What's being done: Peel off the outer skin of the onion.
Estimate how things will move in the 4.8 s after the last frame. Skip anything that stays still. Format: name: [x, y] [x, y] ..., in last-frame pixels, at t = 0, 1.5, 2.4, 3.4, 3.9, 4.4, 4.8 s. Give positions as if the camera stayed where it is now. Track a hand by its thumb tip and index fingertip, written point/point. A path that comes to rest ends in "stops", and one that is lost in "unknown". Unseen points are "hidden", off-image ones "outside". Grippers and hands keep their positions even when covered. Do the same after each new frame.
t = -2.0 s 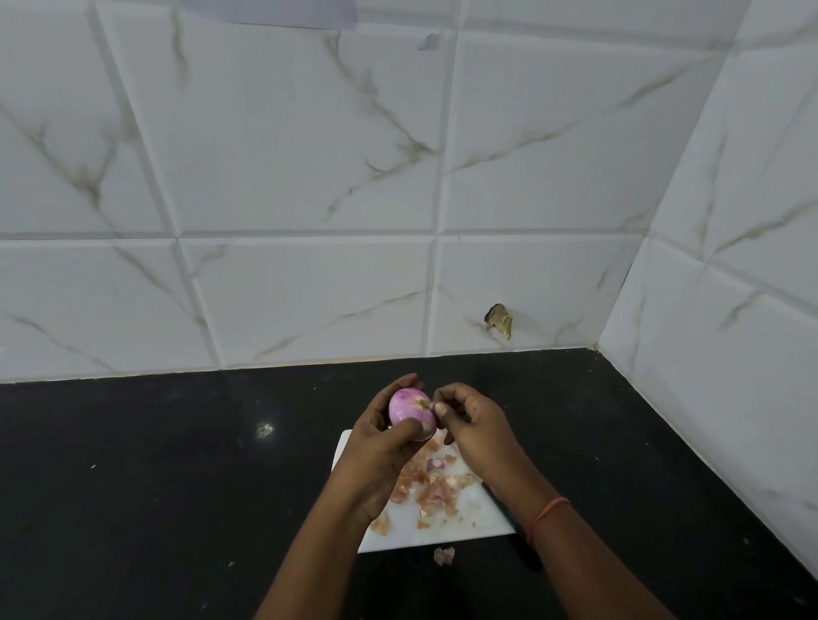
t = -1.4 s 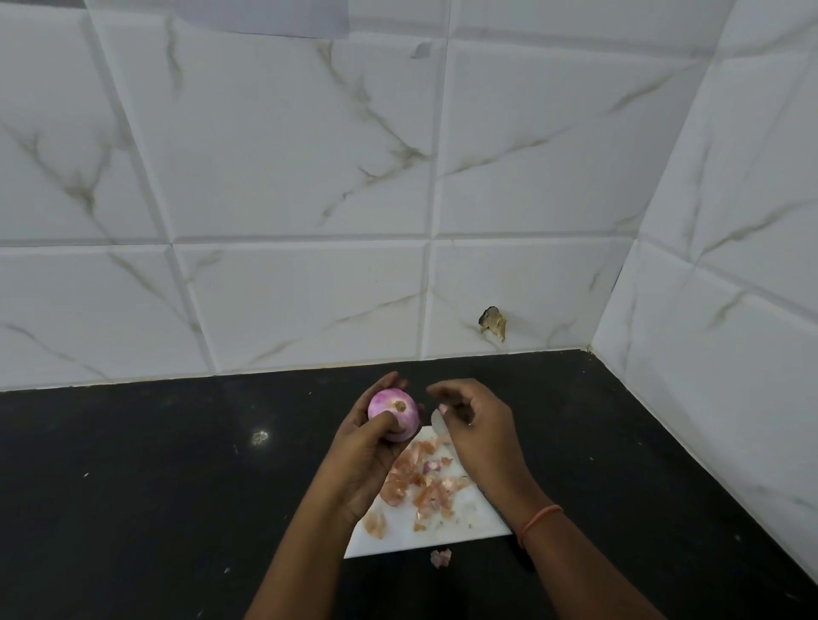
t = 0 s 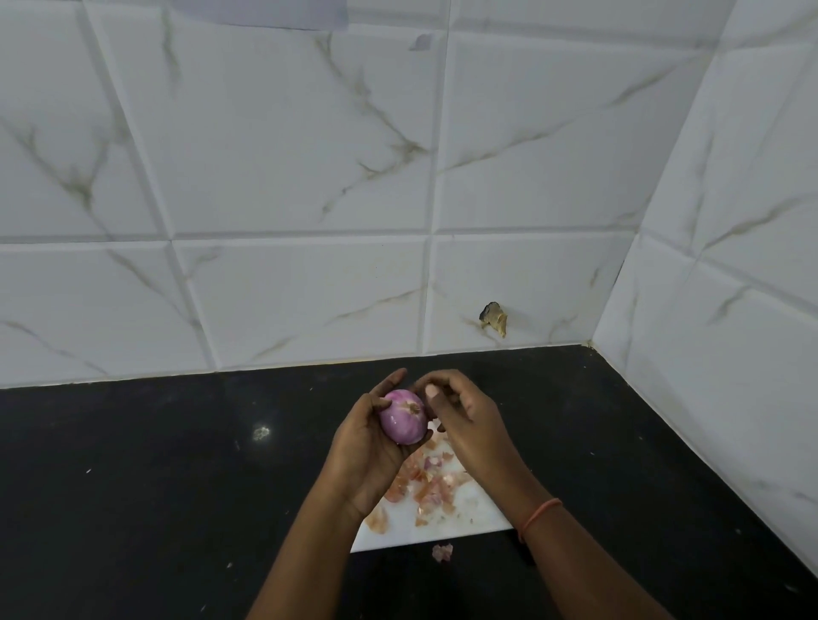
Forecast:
left hand: [392, 402]/[407, 378] [392, 401]/[401, 374] [408, 405]/[417, 378] [411, 444]/[394, 381] [420, 431]/[386, 376] [414, 431]/[389, 378] [408, 438]/[398, 378]
right hand: [429, 390]/[418, 389] [422, 399]/[427, 388] [451, 400]/[445, 406] [392, 428]/[386, 395] [416, 400]/[407, 394] [406, 415]/[407, 412] [405, 412]/[404, 415]

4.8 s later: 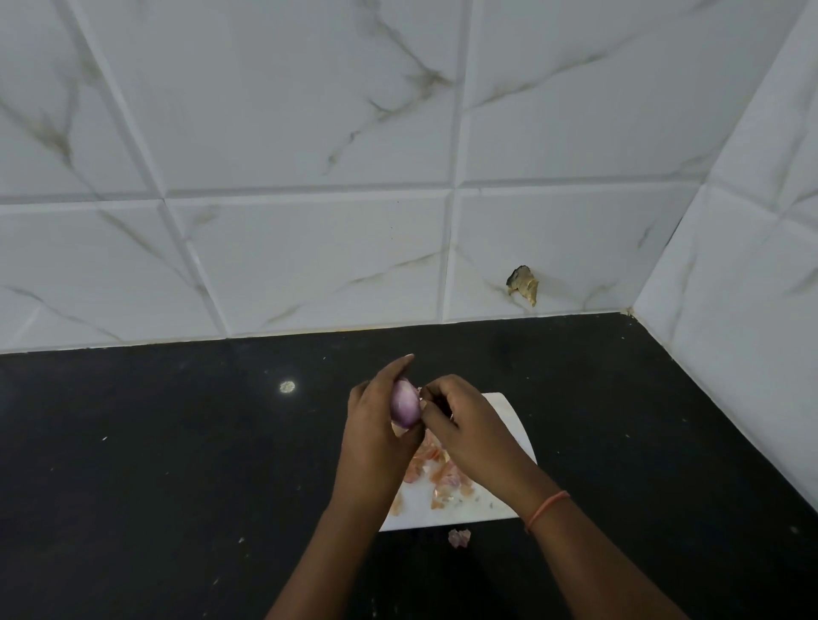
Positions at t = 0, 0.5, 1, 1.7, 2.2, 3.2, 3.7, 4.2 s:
large purple onion: [404, 403] [405, 399] [387, 397] [399, 404] [410, 409] [397, 398] [402, 406] [408, 404]
left hand: [424, 423]/[412, 360] [417, 417]/[417, 356] [411, 420]/[388, 359] [420, 427]/[394, 365] [432, 430]/[412, 379] [422, 416]/[398, 370] [424, 420]/[406, 376] [430, 426]/[409, 379]
right hand: [420, 398]/[419, 400] [425, 401]/[414, 414] [449, 391]/[453, 387] [417, 396]/[415, 393] [437, 390]/[428, 389] [419, 391]/[419, 388] [422, 398]/[422, 400] [451, 380]/[442, 381]

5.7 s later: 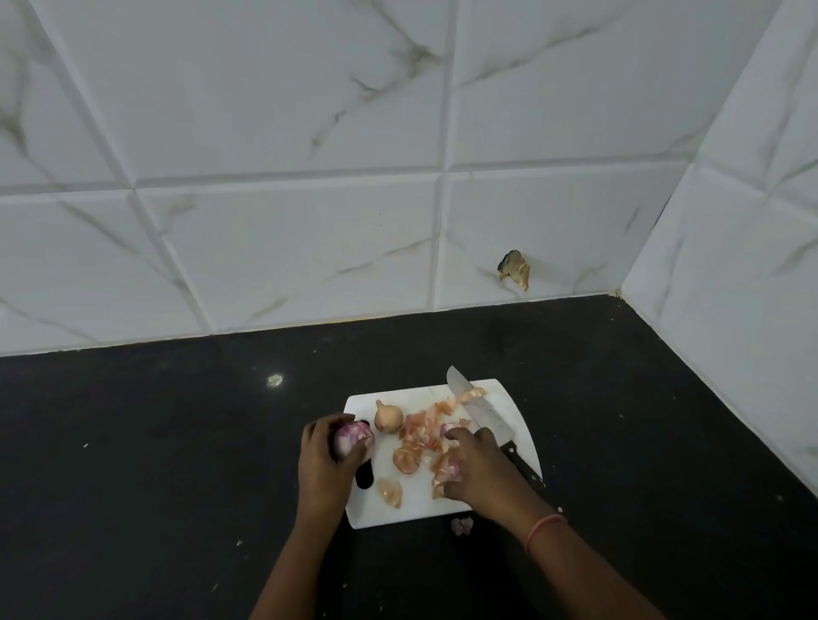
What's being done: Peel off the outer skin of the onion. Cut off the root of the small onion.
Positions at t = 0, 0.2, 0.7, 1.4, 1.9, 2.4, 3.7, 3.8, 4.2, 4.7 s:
small brown onion: [389, 418] [389, 418] [389, 418] [388, 420] [406, 397] [405, 418] [467, 421] stops
black-handled kitchen knife: [502, 438] [502, 438] [502, 438] [474, 429] [498, 446] [528, 460] [516, 433] [514, 434] [505, 430] [500, 427]
left hand: [367, 444]/[353, 420] [360, 439]/[351, 419] [358, 434]/[354, 413] [396, 428]/[378, 414] [396, 398]/[405, 391] [404, 408]/[410, 416] [467, 433]/[465, 407] [466, 434]/[465, 408] [462, 438]/[469, 413] [465, 437]/[472, 411]
right hand: [440, 486]/[444, 431] [451, 465]/[437, 447] [462, 420]/[465, 415] [468, 454]/[455, 419] [486, 453]/[484, 444] [509, 461]/[509, 448] [503, 444]/[509, 458] [500, 442]/[508, 453] [495, 439]/[504, 447] [493, 432]/[501, 439]

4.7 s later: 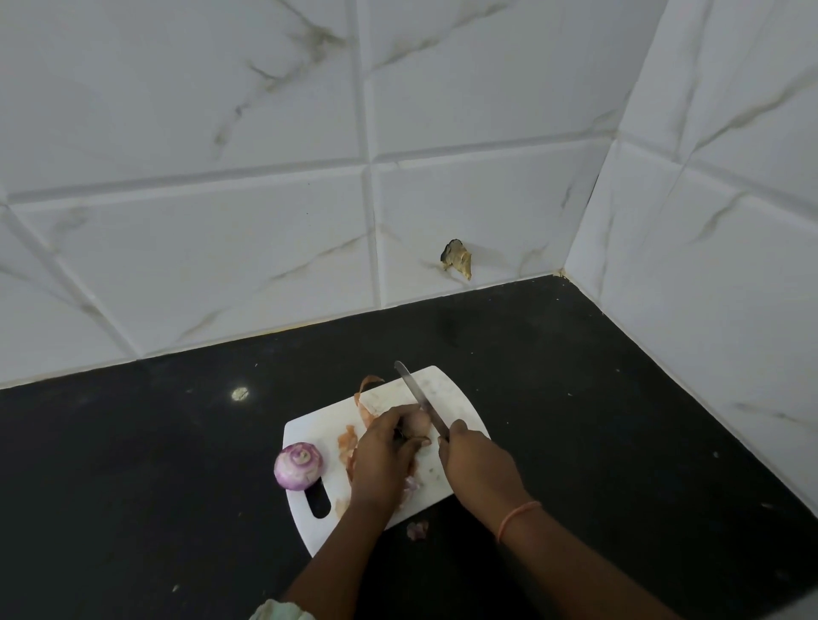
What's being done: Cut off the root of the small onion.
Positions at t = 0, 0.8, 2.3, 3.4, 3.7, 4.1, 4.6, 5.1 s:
left hand: [417, 436]/[421, 409] [422, 431]/[404, 397] [428, 434]/[416, 408] [427, 433]/[419, 408] [425, 432]/[417, 407] [428, 435]/[420, 412] [429, 433]/[421, 411] [427, 426]/[413, 409]
right hand: [442, 429]/[452, 434] [442, 446]/[451, 452] [441, 439]/[439, 441] [452, 437]/[459, 445] [446, 433]/[455, 436] [443, 427]/[454, 433] [448, 434]/[458, 437] [446, 451]/[458, 458]

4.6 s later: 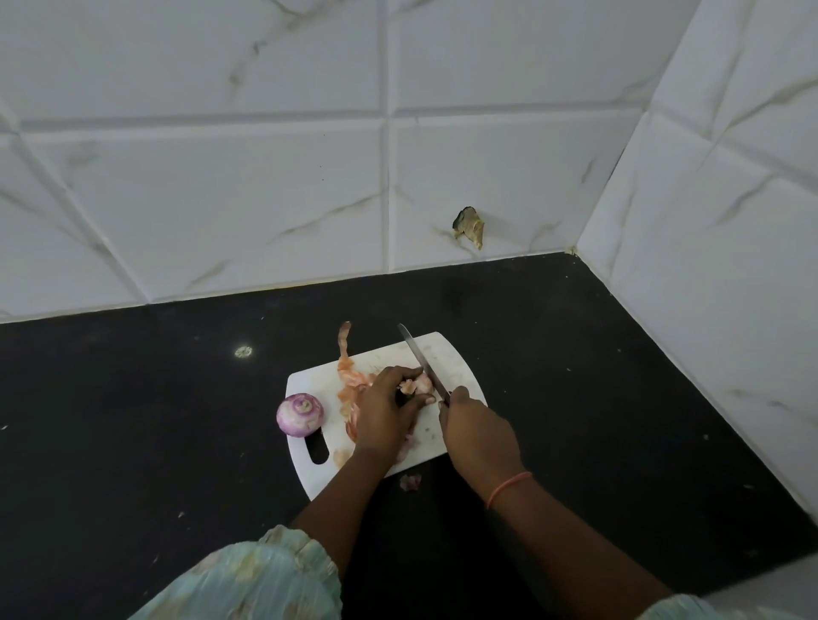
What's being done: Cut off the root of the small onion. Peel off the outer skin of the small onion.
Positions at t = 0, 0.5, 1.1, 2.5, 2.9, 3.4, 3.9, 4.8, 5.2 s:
small brown onion: [421, 385] [417, 382] [403, 365] [349, 337] [366, 343] [385, 350] [385, 338] [369, 334] [367, 333]
black-handled kitchen knife: [441, 390] [440, 404] [459, 412] [408, 423] stops
left hand: [427, 395]/[421, 373] [426, 388]/[413, 371] [406, 369]/[398, 349] [335, 323]/[366, 334] [346, 330]/[371, 335] [349, 343]/[353, 333] [372, 341]/[385, 316] [379, 346]/[368, 322] [380, 351]/[362, 323]
right hand: [445, 396]/[455, 400] [443, 412]/[453, 420] [458, 418]/[464, 428] [387, 353]/[385, 346] [364, 354]/[359, 320] [387, 342]/[384, 335] [395, 329]/[389, 331] [386, 344]/[388, 334] [385, 337]/[386, 332]

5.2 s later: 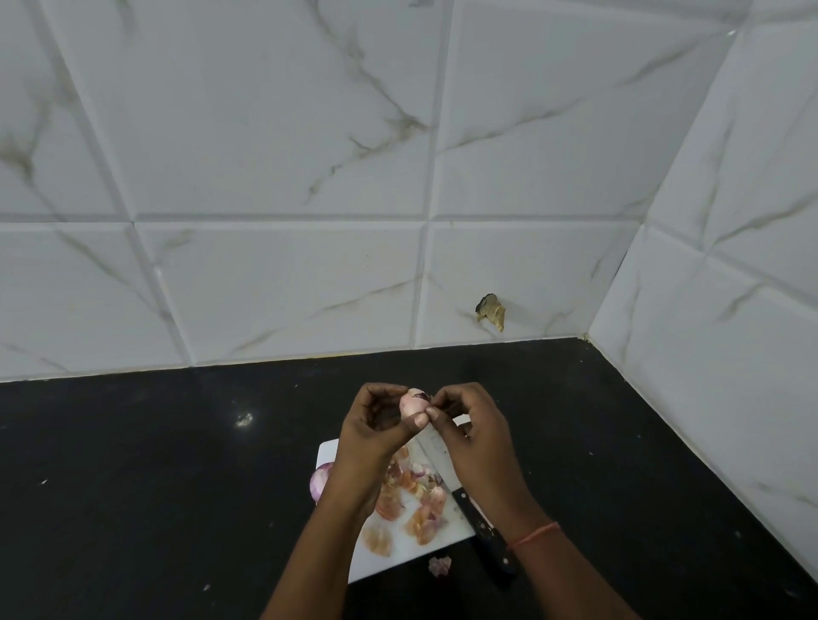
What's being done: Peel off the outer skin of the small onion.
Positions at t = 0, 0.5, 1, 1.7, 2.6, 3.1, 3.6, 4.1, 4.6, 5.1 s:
small brown onion: [414, 405] [406, 408] [404, 405] [394, 400] [407, 401] [397, 408] [416, 394] [426, 402] [427, 398] [411, 395]
left hand: [426, 422]/[408, 395] [429, 413]/[407, 389] [396, 399]/[406, 388] [390, 394]/[392, 380] [391, 396]/[412, 385] [372, 385]/[398, 390] [399, 398]/[403, 381] [392, 399]/[395, 399] [415, 398]/[428, 380] [404, 396]/[411, 379]
right hand: [430, 410]/[432, 405] [424, 408]/[421, 409] [429, 417]/[433, 406] [425, 404]/[425, 400] [418, 387]/[407, 387] [396, 402]/[396, 386] [413, 399]/[427, 375] [424, 397]/[436, 370] [420, 402]/[435, 384] [430, 399]/[428, 388]

